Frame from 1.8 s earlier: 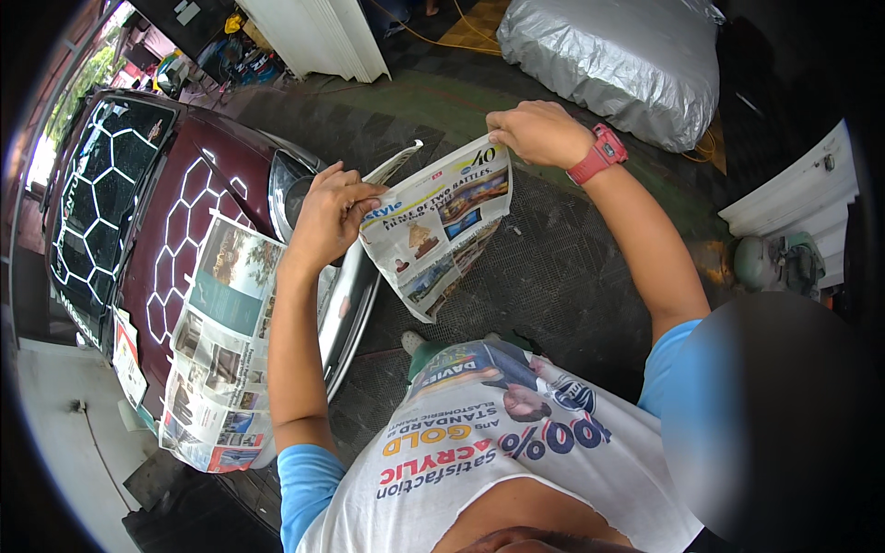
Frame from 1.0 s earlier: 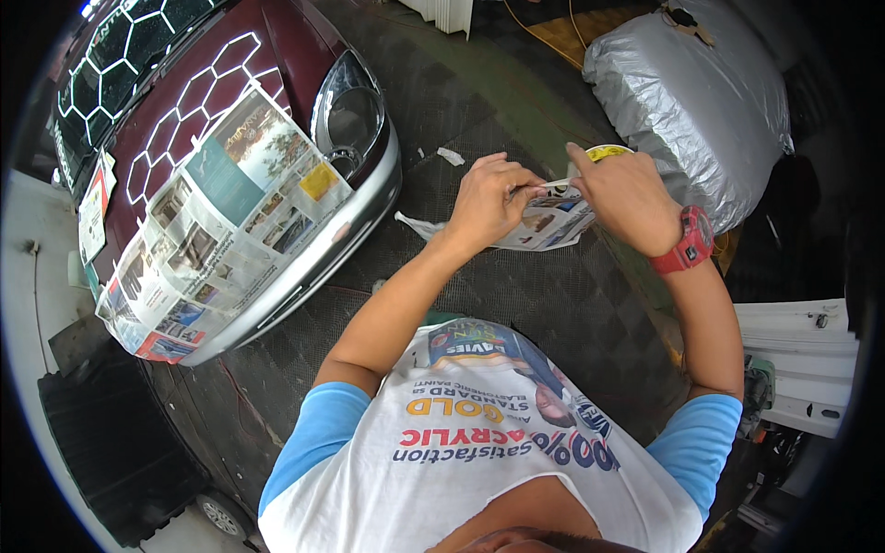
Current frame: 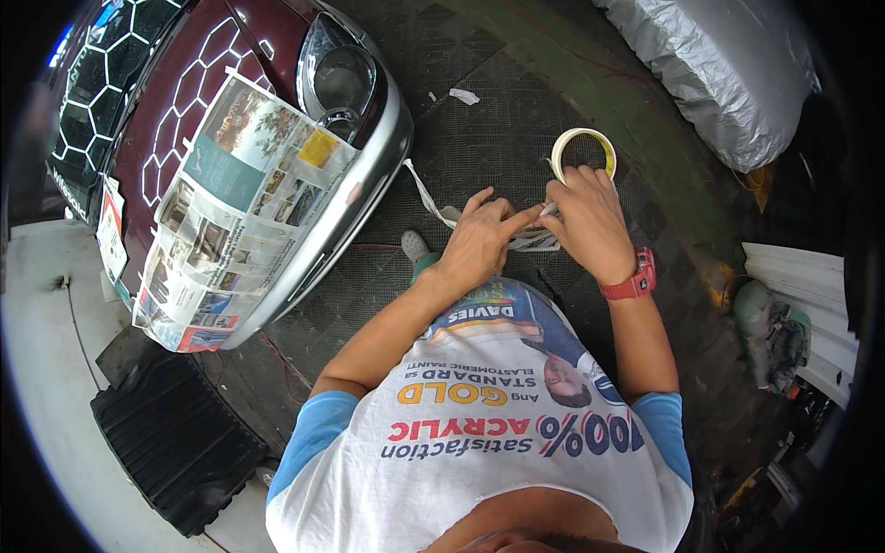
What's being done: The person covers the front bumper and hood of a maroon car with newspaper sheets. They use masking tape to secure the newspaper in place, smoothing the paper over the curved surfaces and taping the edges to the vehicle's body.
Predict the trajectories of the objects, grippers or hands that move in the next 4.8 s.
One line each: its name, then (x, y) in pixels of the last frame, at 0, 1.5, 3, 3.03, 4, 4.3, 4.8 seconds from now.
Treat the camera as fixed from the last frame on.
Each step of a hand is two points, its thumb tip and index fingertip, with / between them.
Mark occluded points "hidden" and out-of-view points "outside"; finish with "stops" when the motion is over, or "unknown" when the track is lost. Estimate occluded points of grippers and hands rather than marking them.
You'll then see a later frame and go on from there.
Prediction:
Lifestyle newspaper sheet: (470, 225) (293, 176) (260, 137) (258, 139) (303, 119) stops
roll of masking tape: (584, 158) (429, 88) (354, 206) (357, 204) (396, 182) (388, 191) (381, 197)
left hand: (503, 233)/(538, 207) (125, 207)/(124, 208) (274, 24)/(271, 18) (263, 26)/(261, 19) (291, 29)/(287, 24) (299, 31)/(299, 25) (303, 51)/(292, 45)
right hand: (545, 220)/(554, 202) (389, 112)/(395, 107) (343, 208)/(337, 217) (347, 207)/(341, 216) (398, 189)/(392, 190) (385, 195)/(381, 198) (367, 199)/(364, 201)

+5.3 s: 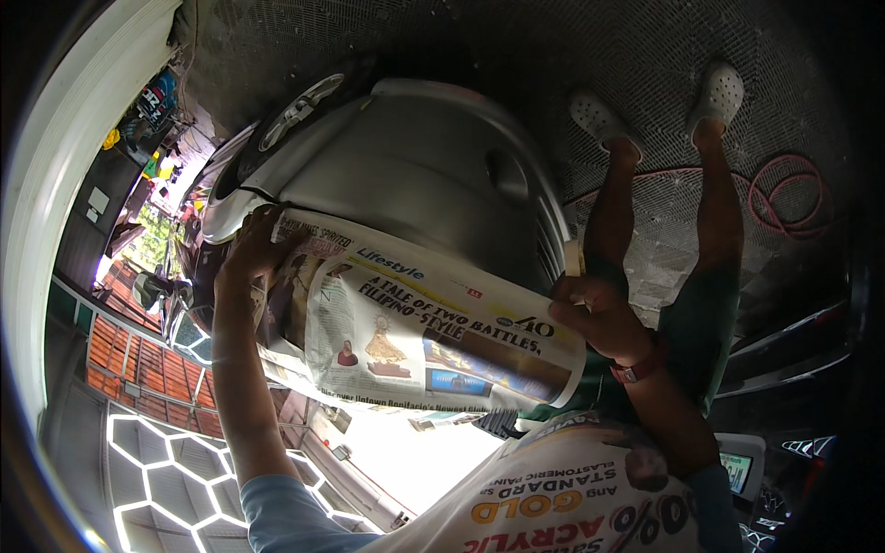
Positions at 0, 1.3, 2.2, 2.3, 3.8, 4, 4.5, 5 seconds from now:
Lifestyle newspaper sheet: (390, 315) (393, 329) (386, 324) (386, 324) (369, 319) (372, 321) (362, 316) (351, 322)
roll of masking tape: (573, 260) (535, 285) (528, 296) (528, 296) (641, 262) (666, 264) (688, 258) (718, 255)
left hand: (306, 235)/(282, 202) (410, 305)/(389, 228) (446, 325)/(432, 261) (449, 325)/(436, 262) (467, 299)/(447, 261) (412, 250)/(400, 236) (367, 215)/(348, 195) (555, 355)/(540, 324)
right hand: (549, 310)/(554, 318) (500, 311)/(505, 314) (486, 300)/(491, 309) (486, 300)/(490, 309) (601, 264)/(602, 269) (625, 259)/(620, 267) (648, 252)/(642, 259) (674, 255)/(675, 254)

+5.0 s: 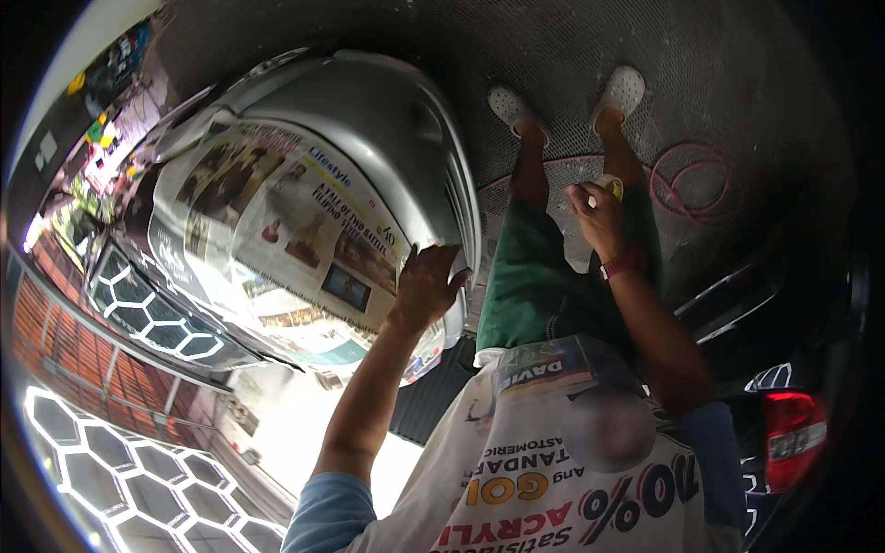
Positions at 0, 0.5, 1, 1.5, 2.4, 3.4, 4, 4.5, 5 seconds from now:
Lifestyle newspaper sheet: (283, 221) (285, 223) (298, 220) (273, 234) (253, 214) (277, 229) stops
roll of masking tape: (610, 189) (694, 147) (706, 136) (617, 134) (248, 274) (264, 315) (313, 286) (406, 286) (409, 308)
left hand: (465, 278)/(451, 249) (306, 302)/(308, 311) (303, 285)/(298, 296) (205, 298)/(199, 301) (206, 295)/(195, 307) (255, 305)/(257, 300) (243, 292)/(241, 299) (258, 314)/(255, 320) (371, 314)/(371, 316)
right hand: (569, 185)/(572, 194) (642, 145)/(649, 148) (643, 129)/(652, 130) (548, 144)/(566, 137) (294, 295)/(256, 288) (262, 321)/(261, 307) (328, 297)/(328, 288) (411, 302)/(383, 260) (410, 321)/(402, 298)

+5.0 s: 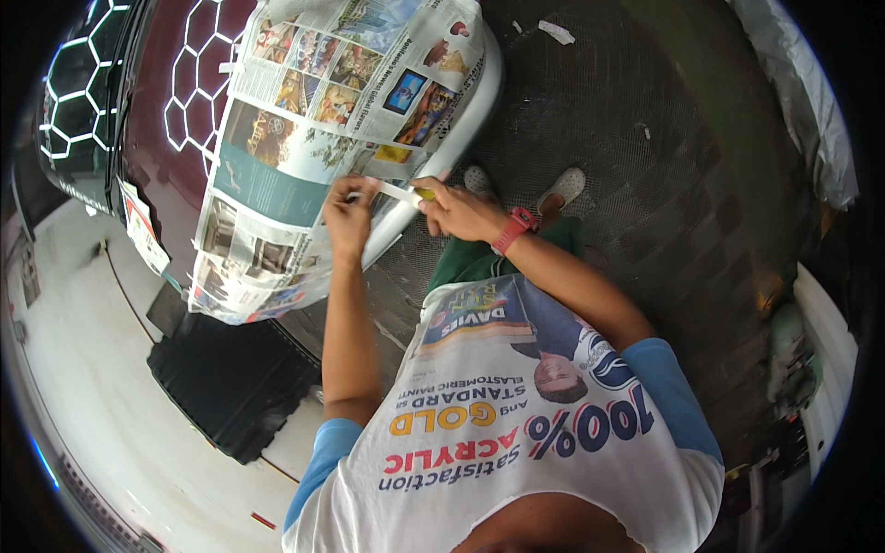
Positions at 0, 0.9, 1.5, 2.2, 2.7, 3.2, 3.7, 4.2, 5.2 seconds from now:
roll of masking tape: (426, 196) (434, 150) hidden hidden (538, 234) (566, 254) (589, 258) (600, 249) (622, 231)
left hand: (373, 181)/(369, 184) (404, 181)/(417, 146) (410, 187)/(424, 152) (418, 172)/(437, 153) (418, 158)/(420, 151) (416, 176)/(413, 172) (404, 161)/(407, 156) (392, 183)/(396, 173) (468, 126)/(455, 119)
right hand: (424, 206)/(417, 187) (428, 148)/(434, 148) (440, 155)/(441, 161) (506, 201)/(499, 204) (547, 217)/(539, 221) (574, 225)/(566, 231) (591, 233)/(584, 238) (592, 229)/(586, 237) (619, 222)/(615, 222)

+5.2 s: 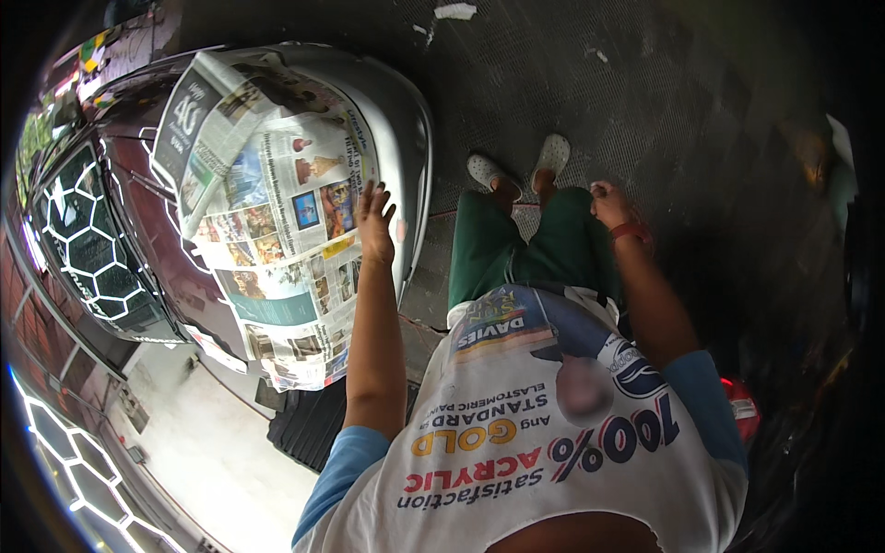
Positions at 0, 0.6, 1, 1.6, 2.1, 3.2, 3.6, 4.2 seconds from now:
roll of masking tape: (599, 192) (432, 67) (568, 36) outside outside outside outside outside
left hand: (377, 193)/(372, 184) (378, 78)/(358, 65) (313, 80)/(310, 75) (270, 78)/(279, 65) (281, 64)/(284, 66) (283, 67)/(279, 51) (280, 62)/(277, 55) (278, 30)/(270, 31)
right hand: (590, 186)/(589, 185) (433, 91)/(428, 42) (557, 43)/(572, 16) outside outside outside outside outside

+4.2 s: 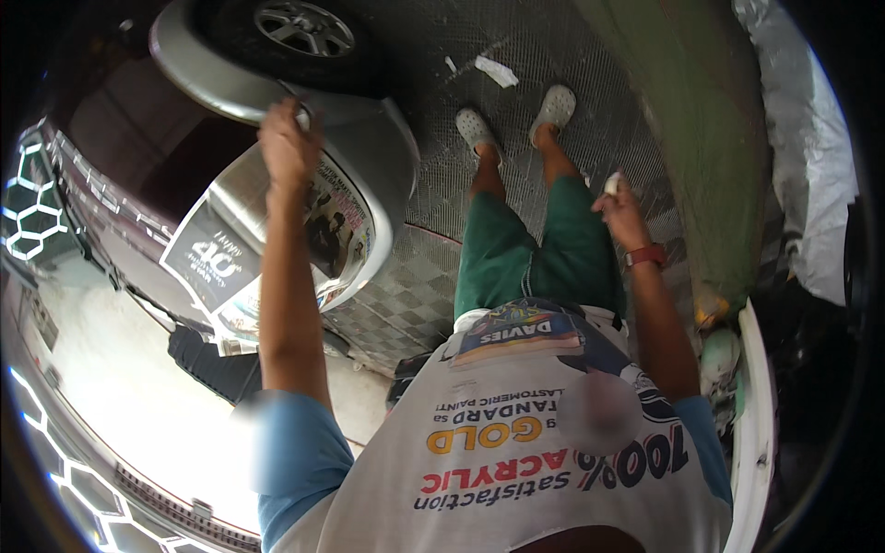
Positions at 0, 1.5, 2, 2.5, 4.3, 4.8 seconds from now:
Lifestyle newspaper sheet: (270, 242) (265, 260) (274, 248) (274, 253) (266, 274) (266, 274)
roll of masking tape: (613, 187) (173, 260) (159, 281) (158, 273) (487, 347) (487, 357)
folded white newspaper sheet: (169, 340) (169, 340) hidden hidden (165, 315) (160, 317)
left hand: (320, 112)/(308, 99) (236, 314)/(225, 332) (240, 290)/(229, 301) (239, 296)/(234, 299) (185, 305)/(179, 304) (176, 314)/(173, 314)
right hand: (603, 198)/(617, 168) (206, 283)/(205, 273) (201, 292)/(188, 290) (199, 273)/(185, 276) (461, 331)/(479, 317) (458, 340)/(490, 331)

